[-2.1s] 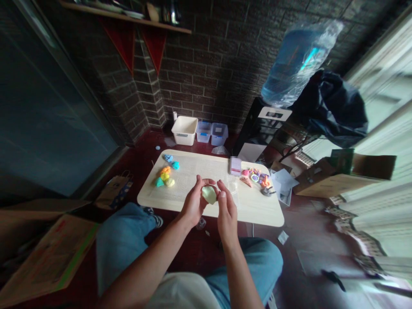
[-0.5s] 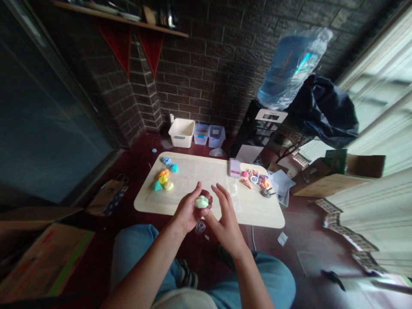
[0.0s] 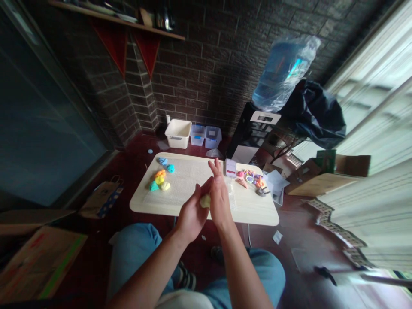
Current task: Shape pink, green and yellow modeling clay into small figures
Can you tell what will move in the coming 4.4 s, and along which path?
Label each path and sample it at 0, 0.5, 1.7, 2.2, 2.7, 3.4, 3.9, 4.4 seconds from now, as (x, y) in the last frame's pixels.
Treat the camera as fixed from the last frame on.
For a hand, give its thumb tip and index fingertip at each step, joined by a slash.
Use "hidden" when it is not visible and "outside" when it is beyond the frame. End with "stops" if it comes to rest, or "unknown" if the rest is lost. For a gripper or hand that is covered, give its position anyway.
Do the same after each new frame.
pale green modeling clay: (205, 202) hidden hidden hidden hidden (187, 201) hidden hidden
left hand: (199, 182)/(214, 182) (204, 181)/(213, 168) (172, 181)/(188, 161) unknown
right hand: (211, 179)/(205, 162) (203, 196)/(209, 163) (172, 186)/(182, 157) (181, 190)/(187, 162) (175, 192)/(176, 168) (183, 179)/(183, 156) (186, 174)/(185, 155) (203, 151)/(205, 131)

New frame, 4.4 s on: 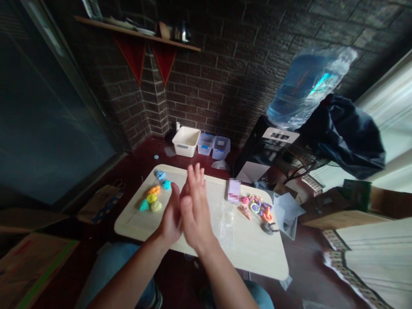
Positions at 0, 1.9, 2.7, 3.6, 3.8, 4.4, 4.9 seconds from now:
pale green modeling clay: hidden hidden outside (172, 308) outside outside (168, 306)
left hand: (172, 184)/(192, 172) (173, 226)/(199, 206) (178, 233)/(213, 233) (183, 243)/(195, 264) (178, 235)/(206, 251) (174, 257)/(204, 258) (180, 236)/(206, 246)
right hand: (181, 202)/(191, 170) (164, 269)/(182, 216) (193, 276)/(181, 225) (199, 243)/(188, 217) (191, 249)/(187, 216) (176, 288)/(157, 254) (185, 240)/(168, 240)

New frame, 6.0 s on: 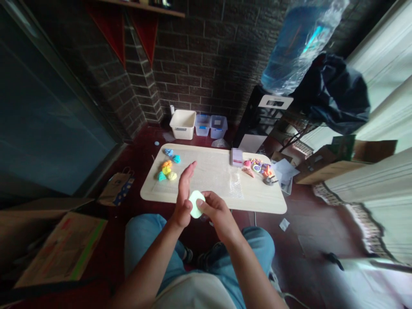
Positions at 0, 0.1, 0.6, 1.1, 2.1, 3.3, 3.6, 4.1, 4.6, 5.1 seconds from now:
pale green modeling clay: (196, 203) (206, 198) (212, 196) (206, 207) (222, 234) (205, 187) (218, 180) (218, 183) (217, 180) (216, 184)
left hand: (188, 200)/(192, 166) (202, 191)/(203, 177) (209, 194)/(208, 192) (205, 178)/(222, 188) unknown
right hand: (199, 200)/(198, 199) (208, 196)/(210, 192) (213, 193)/(213, 189) (206, 180)/(201, 178) (234, 190)/(204, 199) (213, 181)/(207, 177) (218, 175)/(219, 172) (219, 175)/(218, 173) (219, 175)/(218, 180) (221, 175)/(218, 177)

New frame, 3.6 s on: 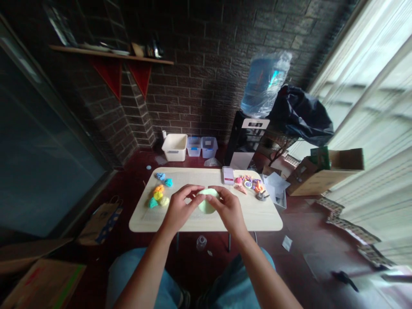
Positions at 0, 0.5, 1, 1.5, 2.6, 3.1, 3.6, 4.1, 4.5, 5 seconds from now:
right hand: (206, 196)/(207, 193) (207, 196)/(206, 194) (207, 196)/(206, 201) (208, 196)/(206, 198) (210, 195)/(210, 201) (211, 196)/(212, 205) (206, 199)/(206, 198) (206, 201)/(204, 201) (207, 197)/(203, 196) (203, 196)/(205, 201)

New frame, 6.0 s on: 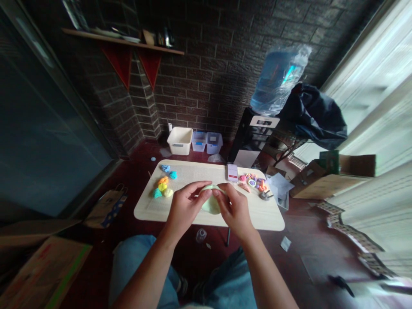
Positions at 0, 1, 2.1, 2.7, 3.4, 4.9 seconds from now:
pale green modeling clay: (212, 200) (199, 187) (222, 196) (219, 213) (208, 212) (204, 206)
left hand: (211, 190)/(211, 183) (198, 180)/(200, 174) (222, 193)/(221, 191) (219, 205)/(219, 202) (206, 202)/(207, 201) (202, 195)/(206, 185)
right hand: (215, 193)/(215, 196) (202, 181)/(204, 187) (229, 190)/(232, 202) (224, 206)/(224, 211) (210, 208)/(207, 197) (208, 198)/(209, 210)

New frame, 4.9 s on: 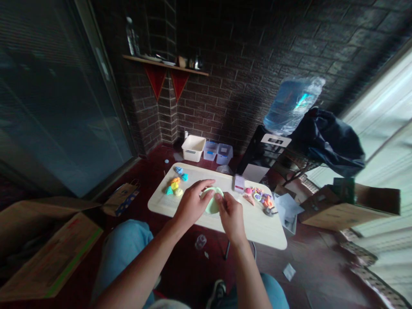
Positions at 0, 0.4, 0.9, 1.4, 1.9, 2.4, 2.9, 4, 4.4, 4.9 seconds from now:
right hand: (217, 195)/(216, 205) (217, 195)/(216, 198) (219, 195)/(217, 198) (219, 196)/(216, 200) (224, 192)/(221, 197) (221, 193)/(219, 195) (222, 193)/(220, 199) (224, 191)/(221, 197) (218, 191)/(218, 198) (217, 191)/(217, 199)

